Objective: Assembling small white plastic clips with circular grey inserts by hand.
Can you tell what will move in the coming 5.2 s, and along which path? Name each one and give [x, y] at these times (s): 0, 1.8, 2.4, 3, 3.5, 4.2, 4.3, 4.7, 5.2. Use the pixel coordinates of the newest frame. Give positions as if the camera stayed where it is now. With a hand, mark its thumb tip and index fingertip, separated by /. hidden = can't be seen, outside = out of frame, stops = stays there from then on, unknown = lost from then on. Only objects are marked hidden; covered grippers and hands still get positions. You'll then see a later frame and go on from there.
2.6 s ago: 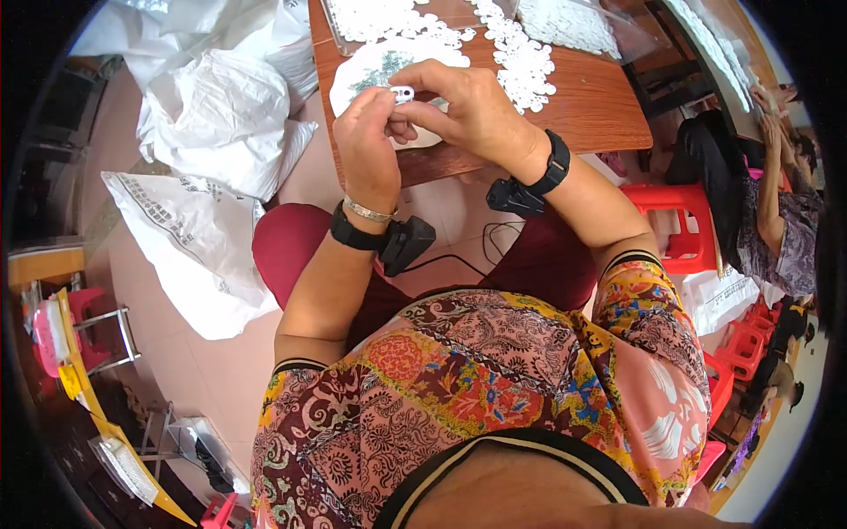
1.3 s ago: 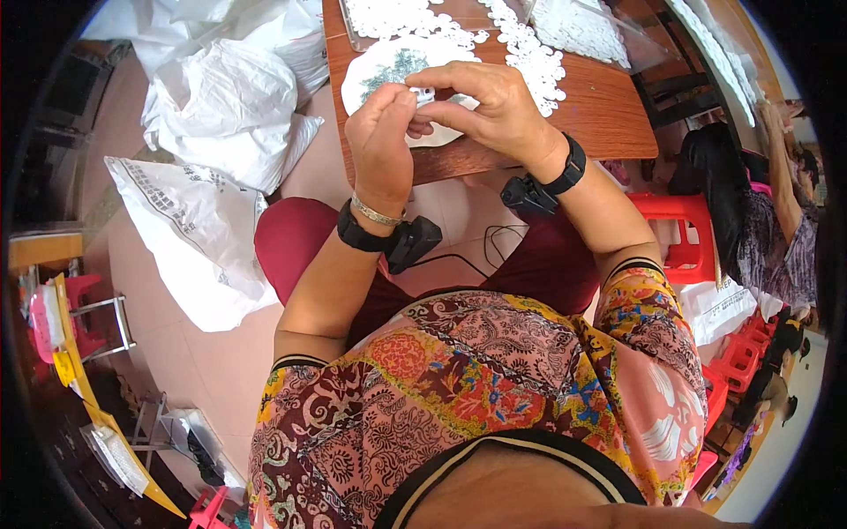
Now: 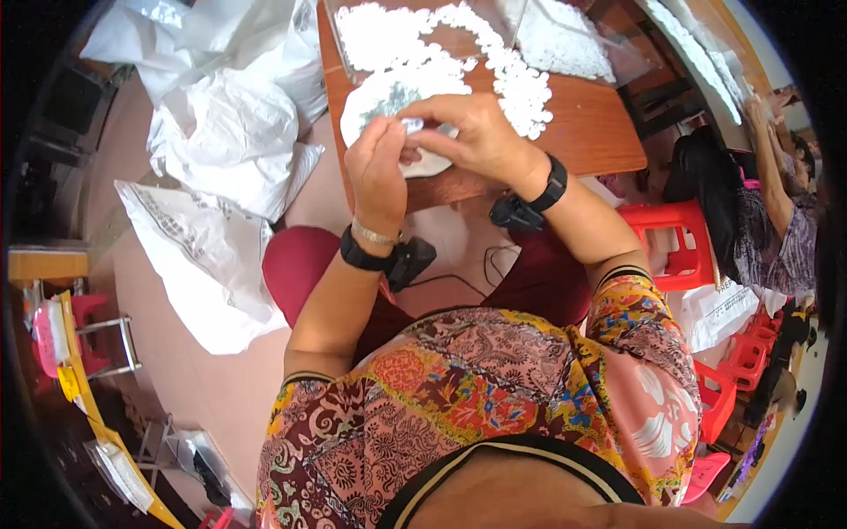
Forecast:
small white plastic clip piece: hidden hidden [407, 168] hidden hidden [347, 192] [338, 194] [346, 186] [355, 165]
left hand: [393, 126]/[410, 135] [359, 128]/[378, 136] [395, 161]/[415, 168] [386, 159]/[396, 170] [380, 173]/[393, 181] [347, 192]/[350, 199] [339, 194]/[342, 201] [343, 187]/[348, 195] [351, 167]/[357, 173]
right hand: [413, 138]/[403, 114] [460, 70]/[459, 64] [421, 170]/[415, 160] [403, 178]/[389, 155] [405, 181]/[396, 166] [451, 69]/[451, 63] [456, 67]/[457, 63] [469, 70]/[469, 66] [461, 77]/[460, 73]

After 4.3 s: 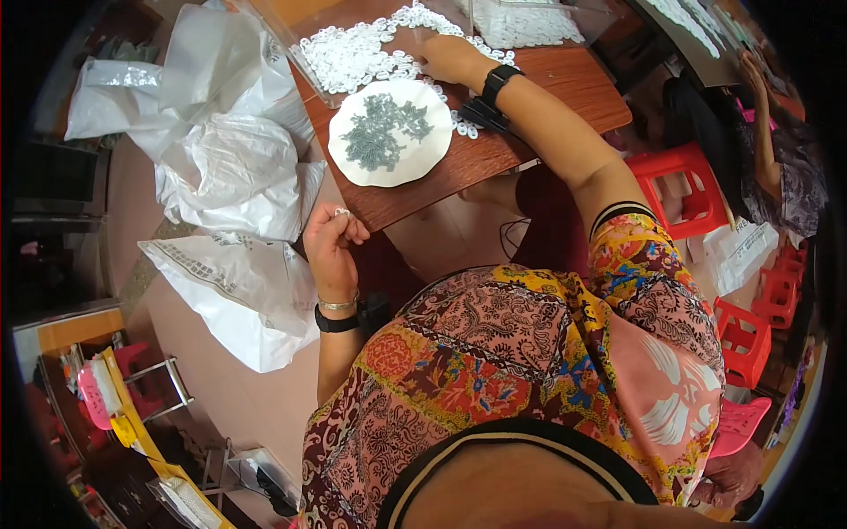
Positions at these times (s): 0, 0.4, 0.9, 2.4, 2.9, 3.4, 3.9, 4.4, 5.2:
small white plastic clip piece: [340, 213] [346, 204] [350, 184] [343, 201] [353, 192] [372, 169] hidden hidden [362, 147]
left hand: [341, 214]/[345, 219] [344, 206]/[349, 212] [346, 187]/[353, 191] [343, 202]/[349, 208] [352, 194]/[357, 201] [372, 174]/[372, 170] [392, 160]/[389, 159] [387, 155]/[388, 156] [359, 151]/[368, 154]
right hand: [426, 64]/[427, 60] [438, 64]/[439, 60] [433, 72]/[431, 69] [386, 128]/[387, 123] [387, 116]/[403, 114] [384, 117]/[408, 126] [376, 140]/[397, 151] [387, 141]/[398, 142] [387, 126]/[387, 124]

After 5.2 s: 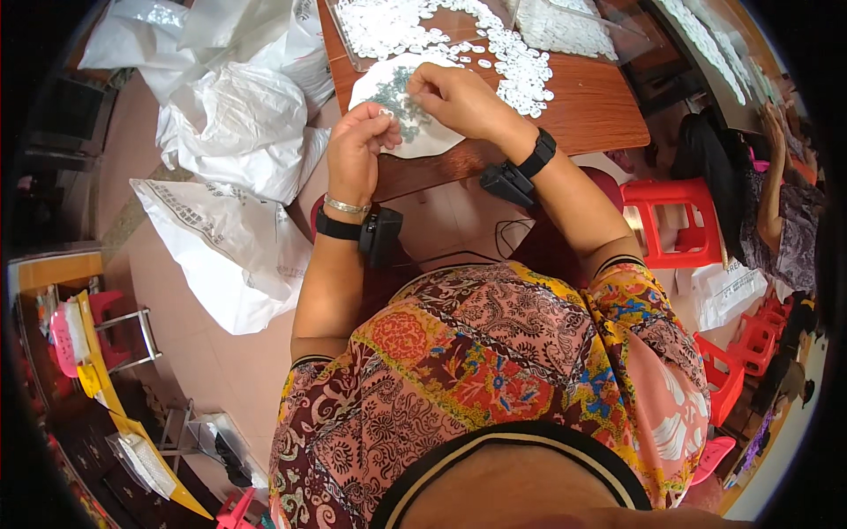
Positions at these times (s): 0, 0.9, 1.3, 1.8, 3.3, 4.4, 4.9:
small white plastic clip piece: [386, 112] [416, 117] [415, 120] [417, 128] [354, 153] [427, 106] [427, 114]
left hand: [383, 115]/[391, 120] [415, 123]/[413, 134] [417, 126]/[415, 136] [421, 137]/[414, 142] [353, 155]/[360, 162] [422, 110]/[434, 115] [430, 120]/[432, 128]
right hand: [415, 97]/[415, 95] [426, 110]/[424, 110] [427, 115]/[428, 113] [428, 127]/[433, 122] [478, 60]/[480, 55] [448, 102]/[432, 91] [453, 94]/[442, 91]

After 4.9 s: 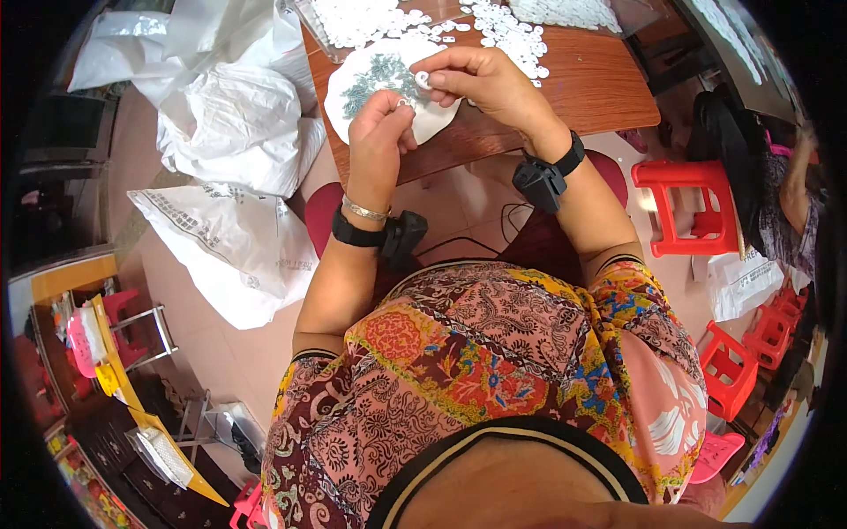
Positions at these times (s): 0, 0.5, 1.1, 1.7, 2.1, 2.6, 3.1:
white oval plastic clip shell: [423, 79] [417, 89] [417, 102] [423, 99] [422, 104] [420, 100] [435, 87]
left hand: [405, 109]/[409, 118] [409, 111]/[410, 122] [416, 111]/[416, 124] [414, 97]/[426, 114] [406, 103]/[424, 119] [401, 99]/[420, 112] [406, 96]/[425, 108]
right hand: [427, 79]/[417, 76] [425, 87]/[417, 85] [425, 102]/[417, 96] [429, 113]/[415, 89] [425, 112]/[413, 95] [421, 109]/[411, 91] [447, 92]/[438, 68]

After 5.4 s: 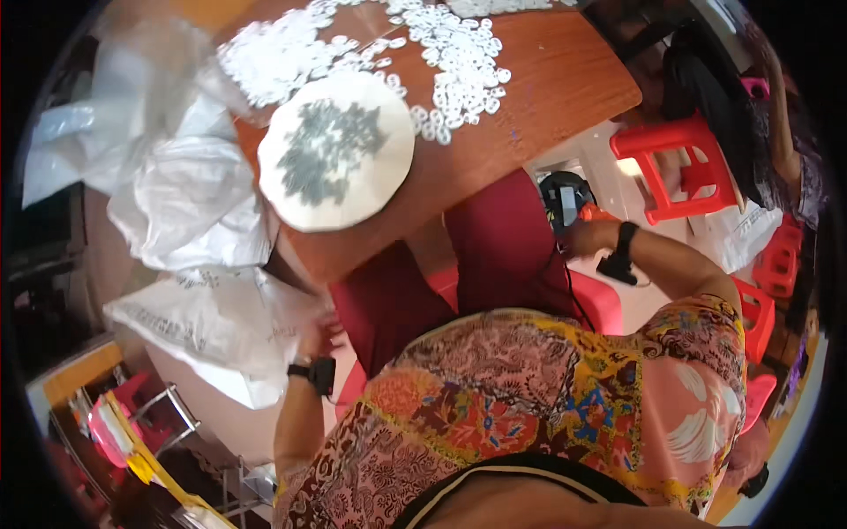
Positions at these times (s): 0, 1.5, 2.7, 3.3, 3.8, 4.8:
left hand: [319, 322]/[331, 322] [304, 134]/[327, 133] [320, 140]/[334, 154] [314, 142]/[330, 156] [327, 147]/[349, 154] [333, 158]/[331, 158]
right hand: [574, 265]/[558, 259] [312, 127]/[311, 128] [332, 126]/[337, 119] [338, 109]/[353, 105] [341, 140]/[335, 132] unknown

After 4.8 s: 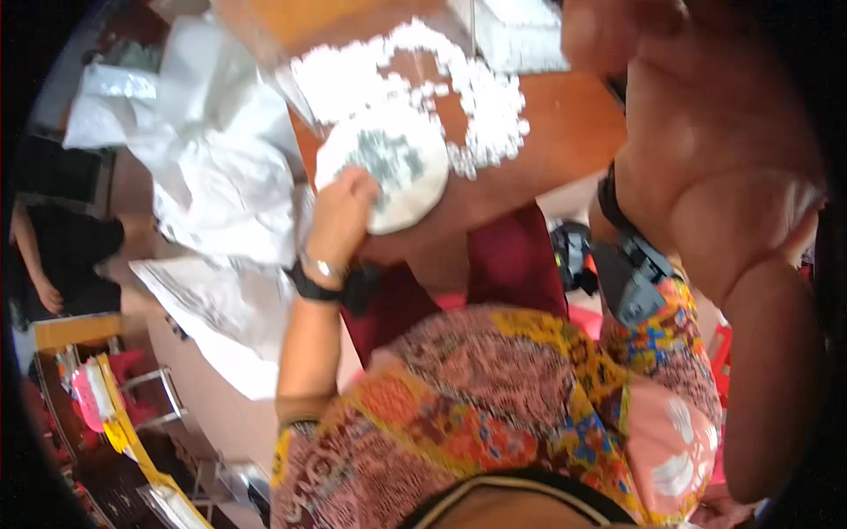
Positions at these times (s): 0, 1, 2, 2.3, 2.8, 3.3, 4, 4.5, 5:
small white plastic clip piece: hidden hidden hidden [378, 208] [350, 230] [351, 231] [359, 232] [362, 209] [374, 186]
left hand: [369, 192]/[366, 192] [367, 197]/[371, 207] [363, 182]/[370, 191] [377, 212]/[396, 221] [345, 231]/[358, 245] [346, 233]/[361, 247] [355, 234]/[368, 248] [358, 214]/[369, 223] [370, 191]/[379, 198]
right hand: [602, 53]/outside [457, 74]/[439, 42] [418, 119]/[420, 115] [390, 211]/[387, 204] [374, 178]/[370, 169] [381, 161]/[387, 160] [376, 163]/[378, 168] [365, 156]/[396, 167] [364, 173]/[377, 189]

